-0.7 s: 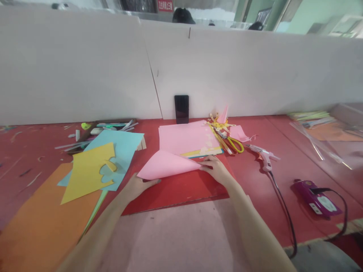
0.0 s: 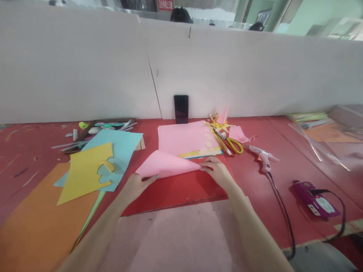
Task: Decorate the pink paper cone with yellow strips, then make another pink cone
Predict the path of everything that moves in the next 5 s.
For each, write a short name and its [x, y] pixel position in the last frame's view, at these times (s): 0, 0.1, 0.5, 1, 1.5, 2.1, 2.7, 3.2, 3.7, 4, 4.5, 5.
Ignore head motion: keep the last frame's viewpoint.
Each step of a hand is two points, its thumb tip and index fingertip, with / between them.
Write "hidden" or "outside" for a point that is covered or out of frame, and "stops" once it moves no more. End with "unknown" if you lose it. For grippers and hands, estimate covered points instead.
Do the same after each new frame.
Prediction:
rolled pink paper sheet: [164, 165] [165, 164] [165, 164] [167, 163] [165, 165] [163, 159] [177, 184] [185, 203] [193, 210] [194, 211] [191, 214] [190, 218]
left hand: [159, 176]/[152, 184] [158, 174]/[153, 182] [158, 172]/[154, 171] [167, 169]/[171, 158] [185, 171]/[194, 165] [185, 162]/[194, 156] [180, 156]/[183, 151] [188, 170]/[196, 167] [192, 173]/[198, 170] [193, 173]/[199, 170] [192, 175]/[198, 172] [193, 179]/[199, 179]
right hand: [202, 168]/[199, 166] [202, 167]/[199, 166] [202, 168]/[199, 165] [202, 167]/[198, 165] [205, 170]/[201, 165] [212, 161]/[207, 156] [208, 153]/[202, 152] [194, 152]/[188, 158] [193, 154]/[189, 160] [192, 155]/[188, 160] [194, 154]/[189, 159] [196, 155]/[196, 162]

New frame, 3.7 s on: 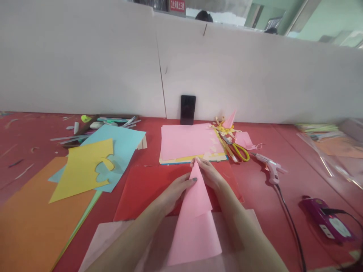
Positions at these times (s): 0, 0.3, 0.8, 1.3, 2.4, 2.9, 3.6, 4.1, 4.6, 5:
rolled pink paper sheet: [195, 221] [196, 221] [192, 225] [192, 229] [189, 230] [183, 229] [181, 230] [176, 230] [175, 231] [173, 229]
left hand: [196, 179]/[202, 175] [197, 180]/[203, 176] [196, 181]/[202, 178] [198, 186]/[203, 186] [196, 184]/[202, 184] [195, 181]/[197, 184] [195, 183]/[196, 182] [194, 185]/[195, 185] [193, 186]/[195, 186] [190, 180]/[195, 185]
right hand: [197, 158]/[193, 164] [196, 159]/[192, 164] [198, 159]/[193, 162] [202, 159]/[200, 167] [199, 162]/[197, 169] [195, 162]/[192, 169] [194, 162]/[190, 168] [194, 168]/[190, 171] [195, 165]/[192, 172] [193, 175]/[191, 172]

